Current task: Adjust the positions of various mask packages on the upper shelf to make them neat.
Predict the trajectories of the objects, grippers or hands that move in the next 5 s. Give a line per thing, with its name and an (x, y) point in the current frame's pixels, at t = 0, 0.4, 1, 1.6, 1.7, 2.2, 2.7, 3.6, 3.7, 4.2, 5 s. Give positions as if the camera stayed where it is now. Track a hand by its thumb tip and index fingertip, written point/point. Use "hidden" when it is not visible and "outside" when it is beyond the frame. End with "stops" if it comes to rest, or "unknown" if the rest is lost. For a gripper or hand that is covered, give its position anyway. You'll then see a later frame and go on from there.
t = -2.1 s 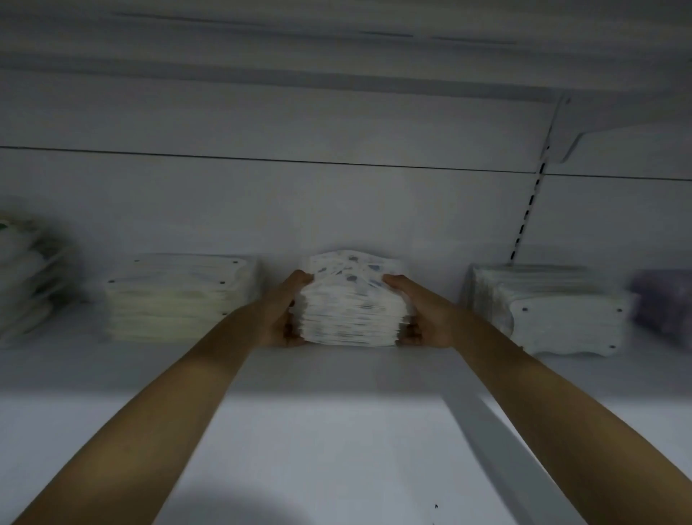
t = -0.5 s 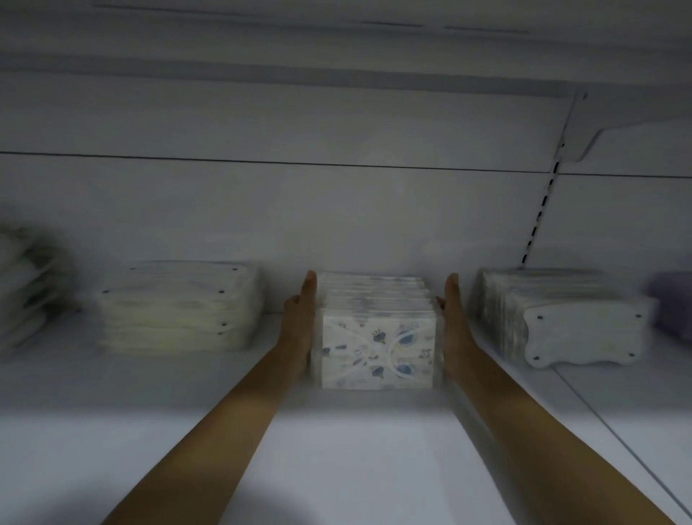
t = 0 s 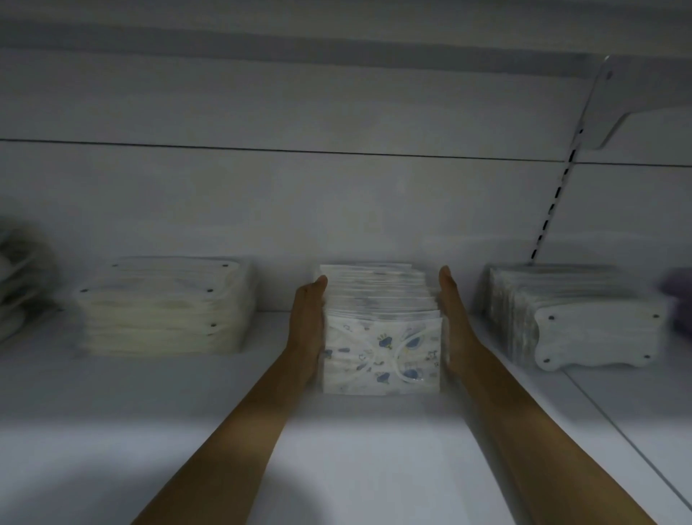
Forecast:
left hand: (331, 271)/(332, 287) (290, 273)/(330, 291) (345, 289)/(339, 286) (381, 337)/(334, 278) (380, 337)/(339, 283) (384, 336)/(329, 274) (380, 332)/(345, 285) (352, 296)/(342, 286) (379, 312)/(348, 285) (380, 342)/(351, 293) (361, 305)/(299, 273)
right hand: (442, 272)/(398, 289) (465, 271)/(419, 289) (452, 265)/(432, 273) (316, 294)/(342, 258) (312, 285)/(338, 259) (320, 268)/(338, 258) (341, 303)/(364, 260) (390, 344)/(446, 282) (388, 347)/(423, 300) (443, 286)/(411, 296) (435, 307)/(459, 291)

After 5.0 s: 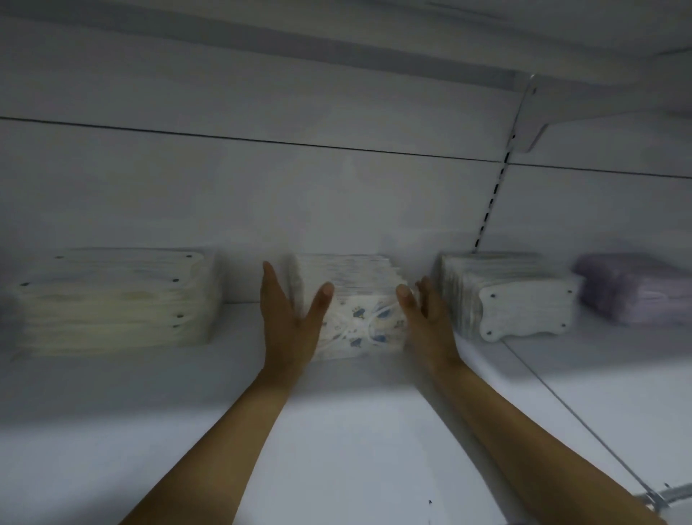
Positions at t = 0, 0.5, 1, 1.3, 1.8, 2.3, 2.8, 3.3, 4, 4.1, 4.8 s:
stack of cream masks: (119, 301) (119, 301) (119, 301) (119, 301) (119, 301) (119, 301) (119, 301) (115, 301) (96, 290) (94, 283) (123, 330)
left hand: (334, 287)/(268, 262) (335, 314)/(273, 289) (296, 317)/(291, 297) (311, 315)/(275, 293) (332, 317)/(277, 287) (340, 334)/(282, 279) (53, 304)/(9, 246) outside/(27, 300) (42, 286)/(49, 275) (26, 300)/(47, 263) (56, 355)/(52, 270)
right hand: (399, 288)/(417, 275) (391, 303)/(408, 295) (394, 307)/(403, 296) (390, 306)/(406, 293) (395, 305)/(429, 281) (353, 336)/(382, 290) (107, 326)/(131, 274) (175, 240)/(215, 289) (128, 277)/(161, 272) (118, 285)/(158, 266) (211, 266)/(200, 286)

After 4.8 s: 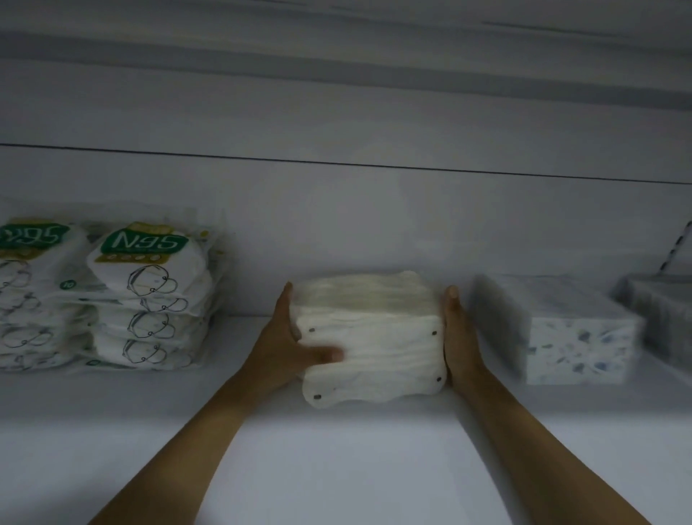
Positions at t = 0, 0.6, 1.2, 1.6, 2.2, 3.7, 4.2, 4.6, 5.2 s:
stack of cream masks: (370, 339) (363, 327) (367, 329) (371, 327) (370, 326) (367, 324) stops
left hand: (347, 358)/(304, 285) (342, 337)/(299, 279) (354, 348)/(290, 279) (353, 347)/(316, 286) (351, 330)/(302, 282) (355, 335)/(305, 285) (345, 336)/(289, 285) (347, 333)/(276, 277) (348, 323)/(278, 279)
right hand: (445, 285)/(418, 302) (451, 283)/(428, 288) (468, 281)/(446, 285) (312, 298)/(332, 255) (375, 341)/(393, 298) (447, 279)/(414, 296) (411, 326)/(459, 288) (412, 318)/(468, 282) (389, 335)/(425, 289)

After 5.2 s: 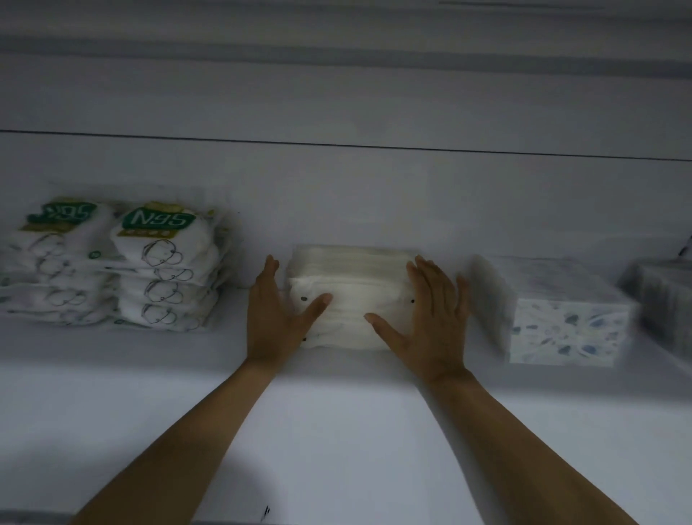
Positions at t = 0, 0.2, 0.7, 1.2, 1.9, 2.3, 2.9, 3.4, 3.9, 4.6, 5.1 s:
stack of N95 mask bags: (168, 263) (168, 263) (168, 263) (168, 263) (159, 269) (167, 281) (161, 297) (146, 297) (158, 301) (146, 304) (156, 301)
stack of N95 mask bags: (56, 262) (56, 262) (56, 262) (56, 262) (56, 262) (56, 262) (56, 262) (56, 262) (56, 262) (56, 262) (73, 261)
left hand: (331, 296)/(274, 255) (326, 307)/(270, 257) (260, 326)/(227, 280) (147, 225)/(135, 186) (146, 277)/(159, 236) (151, 322)/(156, 281) (163, 334)/(155, 280) (91, 299)/(57, 271) (94, 299)/(91, 281) (79, 299)/(80, 283) outside
right hand: (371, 309)/(408, 267) (352, 342)/(362, 305) (296, 398)/(289, 364) (202, 288)/(198, 294) (222, 258)/(209, 267) (230, 236)/(221, 243) (216, 230)/(208, 243) (163, 305)/(196, 299) (146, 285)/(229, 267) (147, 276)/(216, 250) (23, 255)/(45, 212)

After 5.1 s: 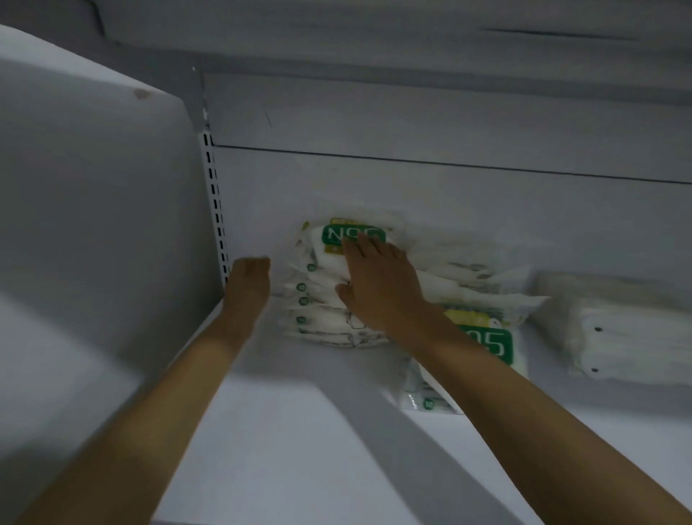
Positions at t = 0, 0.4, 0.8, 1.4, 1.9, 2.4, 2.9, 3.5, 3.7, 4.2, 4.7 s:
stack of N95 mask bags: (470, 328) (470, 328) (470, 328) (470, 328) (471, 341) (476, 325) (455, 330) (469, 323) stops
stack of N95 mask bags: (344, 281) (340, 285) (326, 311) (345, 316) (348, 332) (358, 306) (360, 317) (357, 310) stops
left hand: (266, 259)/(270, 266) (301, 301)/(305, 305) unknown
right hand: (339, 277)/(347, 234) (348, 296)/(353, 269) (310, 346)/(331, 326) (325, 338)/(337, 300) (471, 354)/(502, 321) (475, 334)/(523, 315) (492, 290)/(469, 298) (351, 327)/(369, 279) (349, 326)/(368, 279) (346, 321)/(367, 283) (418, 286)/(404, 274)

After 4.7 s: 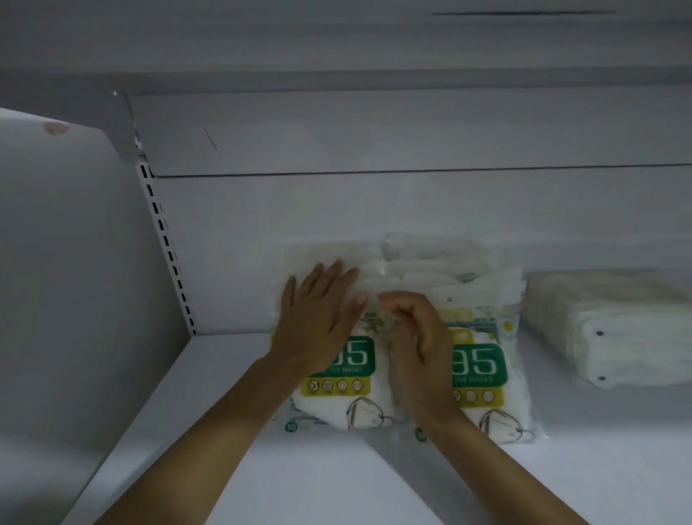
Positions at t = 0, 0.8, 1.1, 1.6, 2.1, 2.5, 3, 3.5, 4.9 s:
stack of N95 mask bags: (460, 346) (455, 342) (452, 342) (452, 347) (449, 344) (447, 339) (450, 343) stops
left hand: (365, 295)/(356, 266) (485, 409)/(489, 358) (483, 413)/(488, 357) (478, 414)/(485, 359) (407, 399)/(379, 319) (406, 412)/(385, 318) (428, 414)/(409, 318) (446, 409)/(460, 342) (447, 411)/(465, 343)
right hand: (401, 314)/(384, 302) (429, 308)/(408, 278) (412, 311)/(400, 270) (452, 270)/(451, 245) (493, 300)/(474, 301) (485, 300)/(473, 304) (516, 280)/(483, 296) (488, 266)/(441, 298) (380, 289)/(425, 282)

